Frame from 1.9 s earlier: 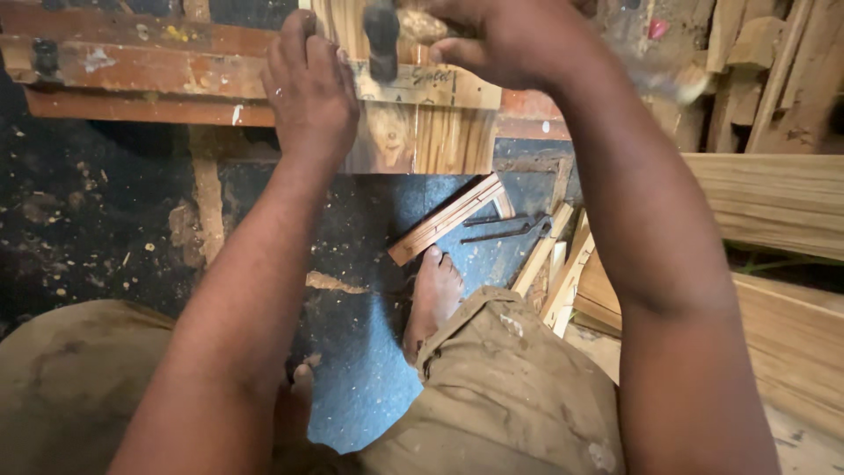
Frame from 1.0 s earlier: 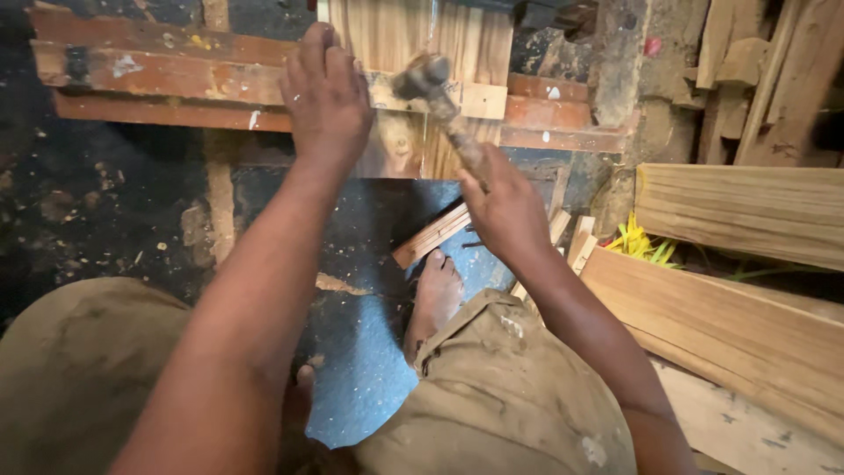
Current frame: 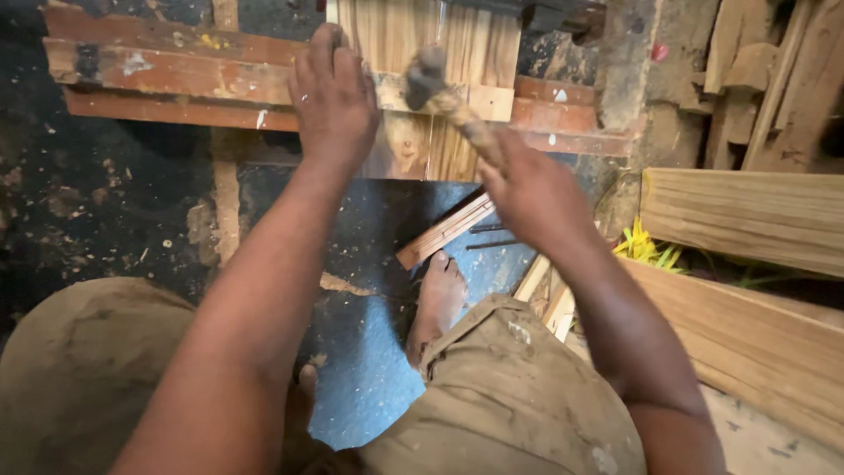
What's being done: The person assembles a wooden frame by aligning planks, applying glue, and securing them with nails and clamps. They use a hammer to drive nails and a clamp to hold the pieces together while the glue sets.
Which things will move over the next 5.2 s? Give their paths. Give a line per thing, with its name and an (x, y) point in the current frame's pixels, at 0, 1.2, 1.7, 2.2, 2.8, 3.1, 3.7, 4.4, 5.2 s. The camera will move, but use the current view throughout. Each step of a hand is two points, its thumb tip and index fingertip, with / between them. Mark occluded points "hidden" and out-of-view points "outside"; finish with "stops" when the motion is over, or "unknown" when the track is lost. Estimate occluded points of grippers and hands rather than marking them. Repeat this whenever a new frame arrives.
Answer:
hammer with wooden handle: (459, 113) (493, 77) (491, 83) (541, 102) (725, 156) (551, 153) (531, 301) (596, 235) hidden
red-handled screwdriver: (658, 53) (658, 53) (658, 53) (658, 53) hidden hidden hidden (672, 37) outside
left hand: (361, 72)/(349, 56) (362, 70)/(352, 57) (360, 73)/(350, 64) (361, 68)/(351, 58) (363, 72)/(355, 63) (361, 74)/(356, 61) (355, 78)/(362, 52) outside outside
right hand: (487, 163)/(508, 121) (499, 160)/(525, 126) (494, 156)/(521, 123) (523, 171)/(553, 144) (592, 188)/(629, 174) (525, 200)/(554, 181) (454, 269)/(460, 263) (647, 51)/(680, 23) (677, 3)/(659, 6)

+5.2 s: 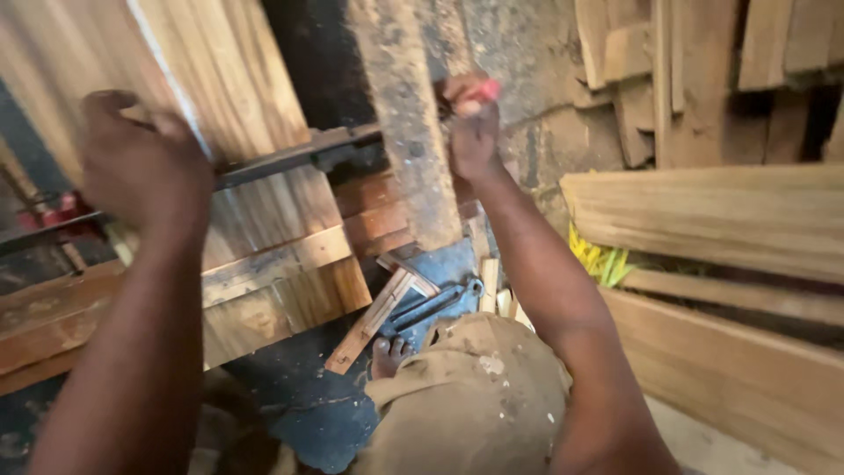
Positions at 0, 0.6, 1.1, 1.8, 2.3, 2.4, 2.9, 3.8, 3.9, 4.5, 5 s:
long bar clamp with red jaw and wooden end block: (191, 187) (176, 183) (172, 183) (169, 183) (179, 181) (185, 184) (183, 186) (164, 192) (159, 195) hidden hidden
red-handled screwdriver: (480, 92) (483, 91) (488, 111) (496, 126) (500, 136) (501, 103) (474, 56) stops
left hand: (158, 121)/(128, 108) (154, 118)/(131, 102) (151, 115)/(127, 103) (147, 113)/(122, 105) (154, 118)/(131, 107) (156, 121)/(134, 109) (149, 121)/(129, 110) outside outside outside (105, 205)/(13, 175)
right hand: (467, 101)/(457, 98) (451, 94)/(439, 98) (499, 89)/(463, 108) (420, 95)/(421, 89) (482, 143)/(486, 138) (476, 109)/(482, 102) (450, 103)/(440, 103) (372, 179)/(429, 91) (367, 169)/(414, 72) outside (339, 154)/(386, 103)

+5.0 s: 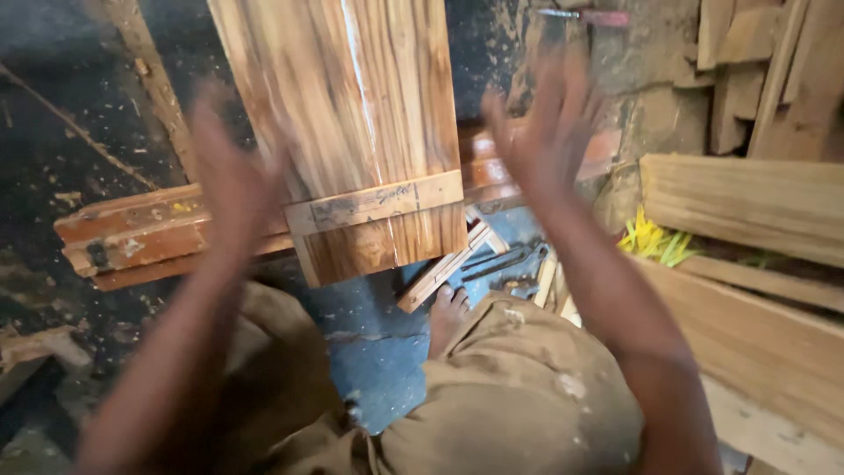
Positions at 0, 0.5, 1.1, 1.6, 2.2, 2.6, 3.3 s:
glued plank panel with cross batten: (356, 112) (356, 108) (366, 165) (373, 195) (366, 159) (355, 116) (353, 121)
left hand: (282, 122)/(213, 82) (372, 243)/(346, 210) (373, 293)/(356, 266) (390, 354)/(374, 324) (298, 169)/(262, 180) (306, 164)/(289, 191) (308, 183)/(283, 185)
right hand: (494, 100)/(556, 55) (444, 216)/(442, 213) (448, 264)/(447, 254) (454, 308)/(450, 306) (480, 244)/(492, 254) (453, 249)/(448, 242) (453, 263)/(446, 262)

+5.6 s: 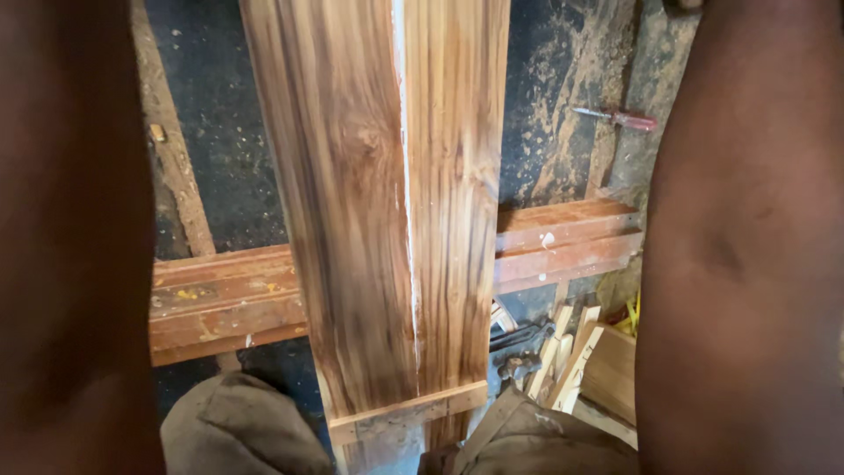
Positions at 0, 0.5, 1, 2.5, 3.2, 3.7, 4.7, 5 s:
long bar clamp with red jaw and wooden end block: (336, 94) (336, 94) (336, 94) (336, 94) (336, 94) (336, 94) (336, 94) (360, 154)

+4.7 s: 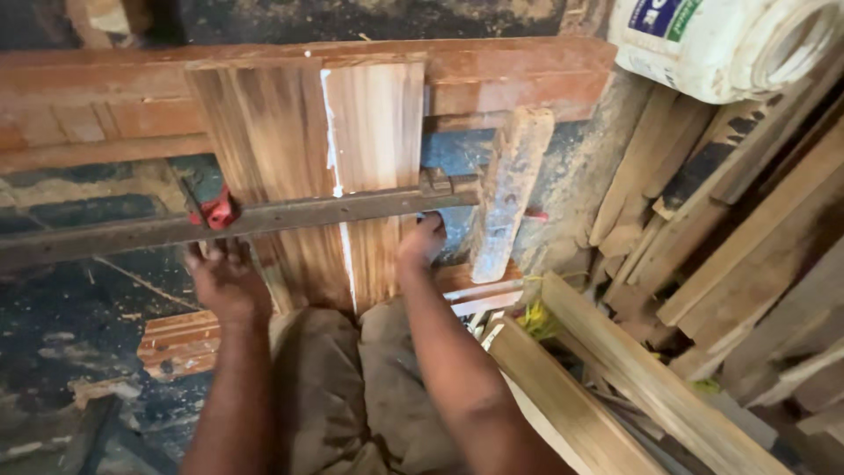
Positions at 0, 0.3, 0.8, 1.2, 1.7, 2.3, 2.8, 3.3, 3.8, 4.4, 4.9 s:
long bar clamp with red jaw and wooden end block: (316, 211) (313, 209) (306, 190) (311, 188) (315, 195) (322, 192) (323, 189) stops
left hand: (212, 249)/(199, 223) (165, 216)/(194, 210) (148, 193)/(193, 192) (147, 188)/(184, 187) (350, 141)/(327, 122) (353, 143)/(334, 126) (356, 142)/(343, 127) (363, 143)/(356, 134) stops
right hand: (437, 214)/(428, 207) (463, 194)/(441, 172) (466, 158)/(449, 144) (458, 160)/(453, 137) (478, 195)/(484, 178) (535, 145)/(514, 139) (539, 144)/(525, 132) (506, 150)/(505, 146) (507, 151)/(501, 141) (508, 146)/(507, 135) (499, 152)/(497, 141)

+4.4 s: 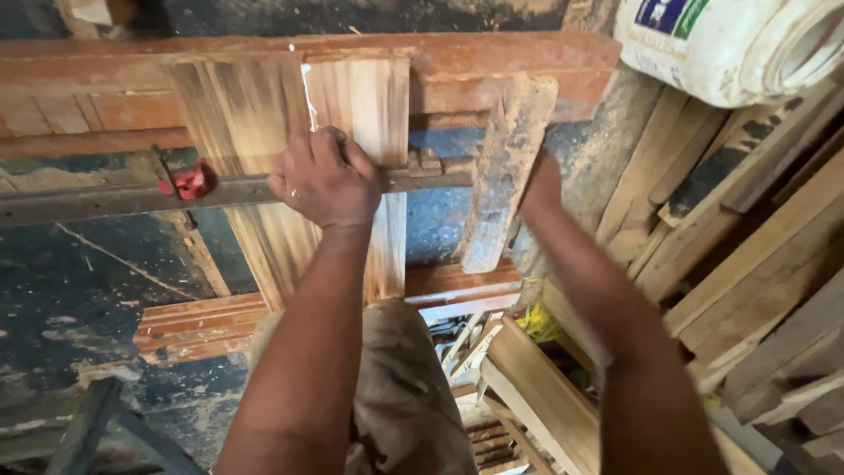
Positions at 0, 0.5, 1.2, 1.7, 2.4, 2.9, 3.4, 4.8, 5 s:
red-handled screwdriver: (531, 224) (531, 224) hidden hidden hidden (530, 217) (542, 196) (535, 200) (535, 200)
left hand: (350, 143)/(340, 136) (352, 147)/(344, 141) (350, 145)/(345, 142) (355, 146)/(346, 141) (357, 146)/(346, 142) (353, 148)/(347, 148) (356, 148)/(348, 148) (300, 269)/(223, 255) (356, 253)/(241, 235)
right hand: (504, 153)/(505, 141) (495, 159)/(494, 147) (501, 151)/(494, 146) (518, 220)/(518, 212) (529, 202)/(510, 185) (574, 193)/(553, 175) (649, 208)/(619, 175) (396, 250)/(393, 240) (390, 245)/(403, 227)

